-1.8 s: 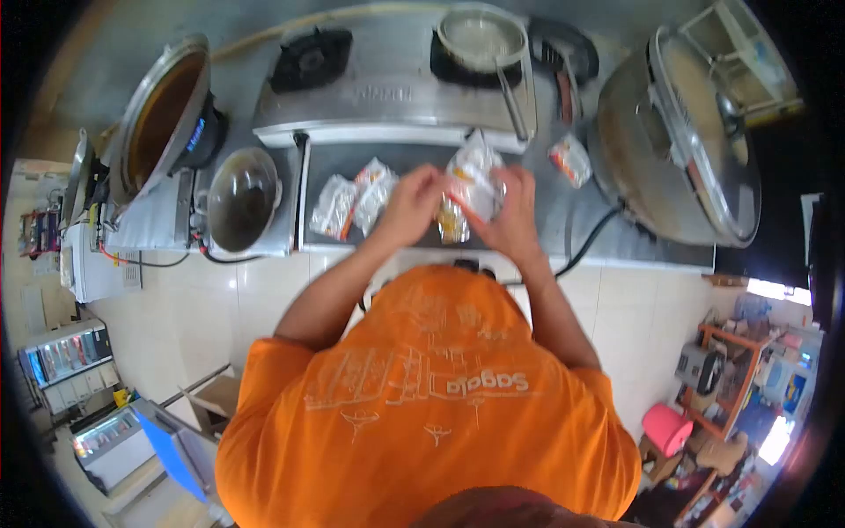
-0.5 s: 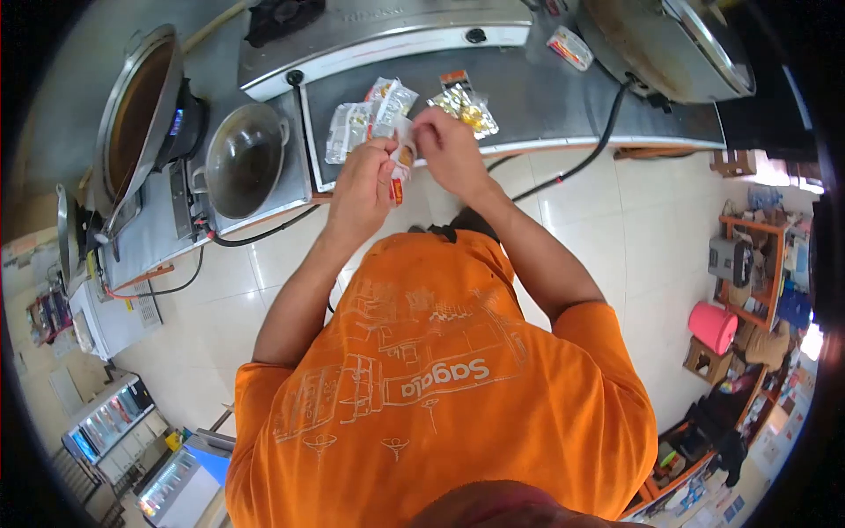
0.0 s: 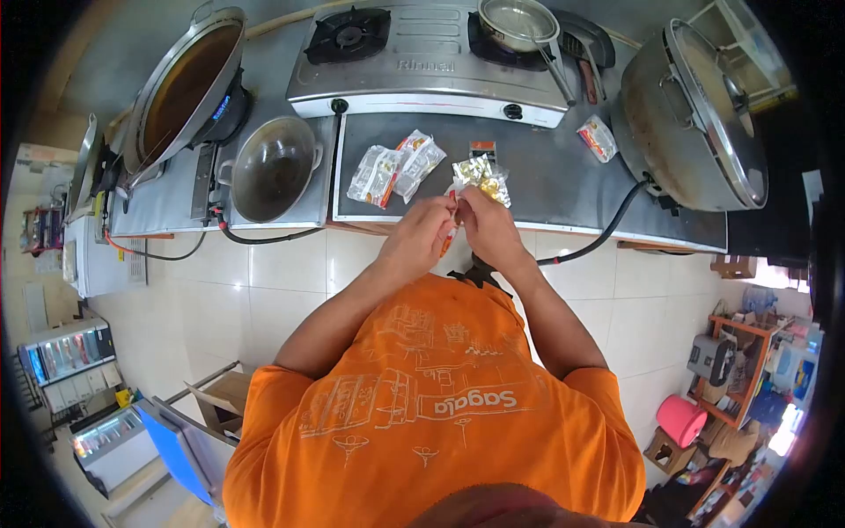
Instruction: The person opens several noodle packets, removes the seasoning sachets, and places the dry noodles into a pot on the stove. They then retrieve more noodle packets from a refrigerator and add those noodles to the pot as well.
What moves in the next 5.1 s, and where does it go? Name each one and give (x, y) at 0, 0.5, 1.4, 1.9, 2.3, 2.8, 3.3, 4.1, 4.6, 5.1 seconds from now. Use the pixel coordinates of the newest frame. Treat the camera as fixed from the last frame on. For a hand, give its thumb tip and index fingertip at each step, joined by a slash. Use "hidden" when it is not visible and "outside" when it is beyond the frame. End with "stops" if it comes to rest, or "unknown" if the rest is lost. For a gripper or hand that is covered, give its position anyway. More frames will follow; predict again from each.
white and red noodle packet: (452, 219) (506, 240) (448, 244) (392, 267) (384, 276) (417, 233) (444, 210) (403, 272) (399, 282) (444, 275)
left hand: (449, 222)/(450, 209) (502, 230)/(499, 212) (437, 241)/(420, 222) (369, 260)/(358, 244) (370, 264)/(363, 253) (420, 271)/(416, 252) (433, 241)/(429, 228) (371, 235)/(417, 239) (369, 241)/(408, 256) (424, 240)/(446, 253)
right hand: (461, 205)/(466, 203) (505, 216)/(505, 218) (474, 234)/(472, 234) (420, 261)/(420, 252) (382, 280)/(384, 255) (436, 229)/(422, 216) (463, 188)/(445, 176) (406, 270)/(393, 251) (406, 272)/(394, 269) (468, 265)/(463, 266)

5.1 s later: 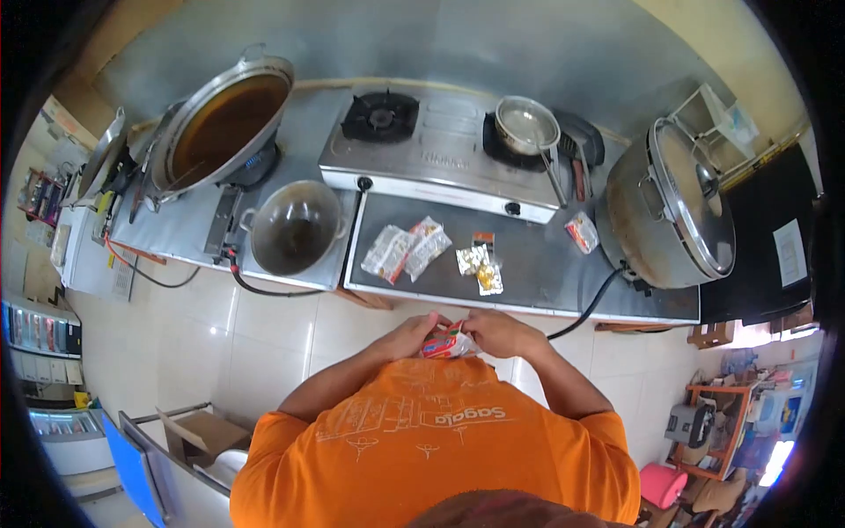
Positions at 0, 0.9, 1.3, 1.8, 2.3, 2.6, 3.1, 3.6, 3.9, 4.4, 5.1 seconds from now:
white and red noodle packet: (449, 343) (495, 304) (491, 301) (475, 330) (452, 354) (454, 368) (502, 339) (542, 269) (545, 259) stops
clear seasoning oil sachet: hidden hidden hidden hidden hidden hidden hidden hidden hidden (488, 271) (502, 261)
left hand: (437, 312)/(450, 326) (495, 293)/(495, 287) (486, 292)/(489, 290) (475, 320)/(479, 320) (450, 341)/(457, 342) (456, 355)/(461, 357) (496, 355)/(504, 327) (454, 265)/(439, 226) (438, 262)/(429, 212) (419, 266)/(414, 226) (430, 266)/(419, 229)
right hand: (470, 336)/(465, 337) (526, 296)/(522, 291) (525, 287)/(518, 276) (499, 324)/(492, 315) (477, 349)/(470, 337) (477, 369)/(474, 356) (530, 334)/(529, 327) (568, 267)/(564, 264) (576, 261)/(581, 255) (496, 264)/(496, 252) (517, 266)/(516, 264)

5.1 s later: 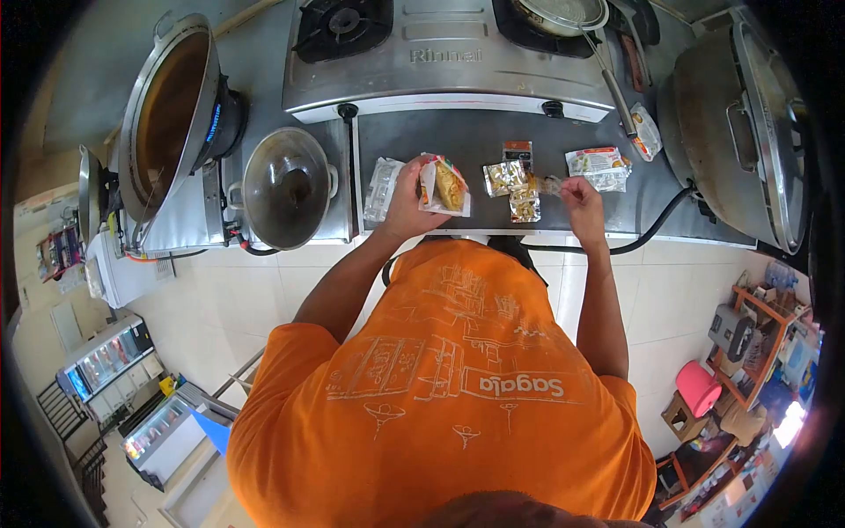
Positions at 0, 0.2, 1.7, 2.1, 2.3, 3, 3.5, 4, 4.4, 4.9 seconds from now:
white and red noodle packet: (444, 186) (450, 179) (454, 159) stops
clear seasoning oil sachet: (544, 185) (554, 183) (670, 501) (657, 513) (651, 527) outside stops
left hand: (452, 207)/(428, 161) (453, 202)/(425, 153) (485, 250)/(501, 214) (459, 286)/(464, 262) (438, 290)/(444, 270) (459, 290)/(465, 274) (449, 290)/(453, 276) (449, 287)/(450, 274) (442, 288)/(444, 274) (449, 289)/(452, 275)
right hand: (564, 192)/(562, 189) (574, 192)/(573, 190) (655, 509)/(656, 507) (645, 520)/(645, 518) outside outside stops

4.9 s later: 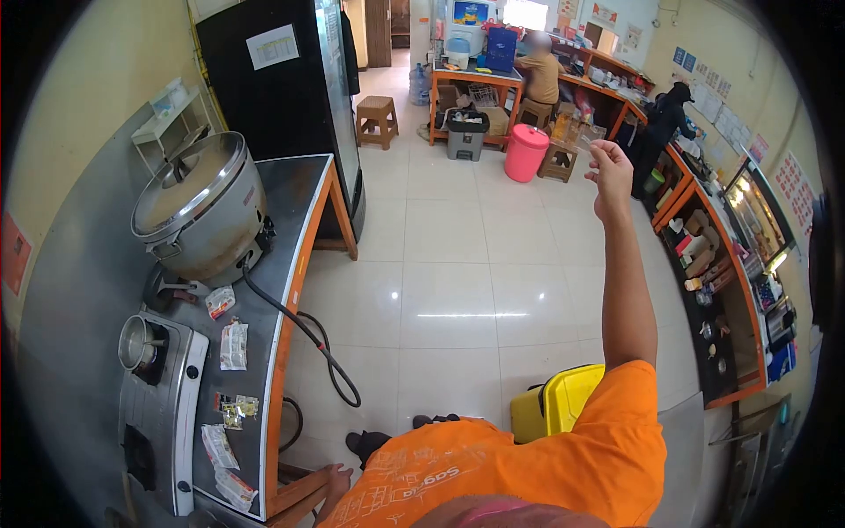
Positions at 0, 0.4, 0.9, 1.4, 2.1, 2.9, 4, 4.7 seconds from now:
white and red noodle packet: (235, 488) (235, 488) (235, 488) (235, 488) (235, 488) (227, 481) (224, 474) (245, 490)
clear seasoning oil sachet: (577, 132) (564, 117) (547, 98) (539, 113) (533, 167) (477, 193) (461, 206) (475, 223)
left hand: (351, 471)/(344, 467) (348, 460)/(337, 453) (357, 466)/(348, 461) (355, 464)/(345, 455) (340, 464)/(328, 456) (238, 480)/(211, 484) (232, 476)/(195, 473) (229, 452)/(195, 435)
right hand: (592, 146)/(591, 145) (576, 120)/(575, 120) (564, 106)/(563, 104) (553, 117)/(552, 116) (545, 163)/(543, 157) (492, 196)/(494, 194) (469, 212)/(476, 207) (487, 240)/(490, 237)

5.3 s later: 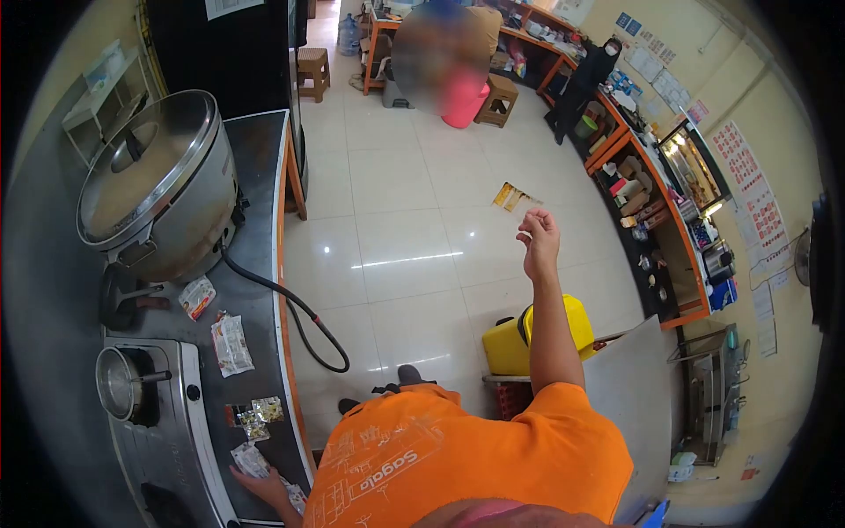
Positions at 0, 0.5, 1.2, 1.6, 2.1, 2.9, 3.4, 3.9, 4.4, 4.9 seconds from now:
white and red noodle packet: (251, 461) (227, 430) (249, 428) (218, 469) (244, 473) hidden hidden hidden hidden hidden
clear seasoning oil sachet: (515, 198) (505, 187) (478, 206) (493, 208) (497, 164) (621, 145) (618, 112) (604, 74) (578, 53) (504, 16)
left hand: (268, 473)/(229, 467) (250, 437)/(202, 438) (229, 445)/(202, 422) (236, 466)/(198, 483) (264, 479)/(225, 478) (345, 388)/(316, 368) (368, 396)/(348, 385) (340, 300)/(328, 288) (348, 191)/(336, 184) (288, 81)/(271, 78)
right hand: (528, 216)/(530, 214) (523, 207)/(524, 203) (496, 223)/(495, 217) (510, 227)/(510, 222) (515, 184)/(515, 179) (625, 151)/(626, 151) (624, 121)/(626, 121) (608, 79)/(609, 79) (584, 58)/(584, 58) (508, 19)/(507, 19)

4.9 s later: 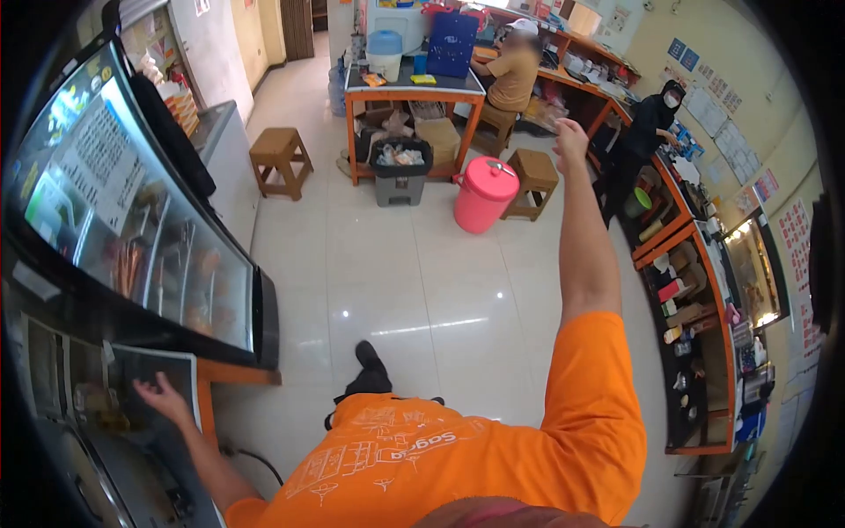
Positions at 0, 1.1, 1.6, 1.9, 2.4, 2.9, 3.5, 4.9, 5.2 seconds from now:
clear seasoning oil sachet: (549, 116) (516, 45) (473, 128) (455, 163) hidden hidden hidden hidden hidden
glass refrigerator door: (145, 238) (186, 199) (227, 157) (247, 134) (273, 86) (237, 59) (215, 101) (151, 60) (151, 60)
left hand: (159, 375)/(138, 378) (149, 266)/(129, 297) (212, 208)/(192, 245) (232, 182)/(215, 212) (286, 138)/(270, 147) (334, 169)/(316, 169) (311, 306)/(299, 317) (263, 387)/(265, 393) (251, 384)/(252, 389)
right hand: (557, 125)/(556, 123) (524, 48)/(523, 47) (482, 127)/(481, 129) (460, 161)/(460, 162) (409, 150)/(411, 153) (336, 159)/(339, 166) (322, 156)/(318, 165) (86, 140)/(81, 147) (80, 118)/(75, 123)

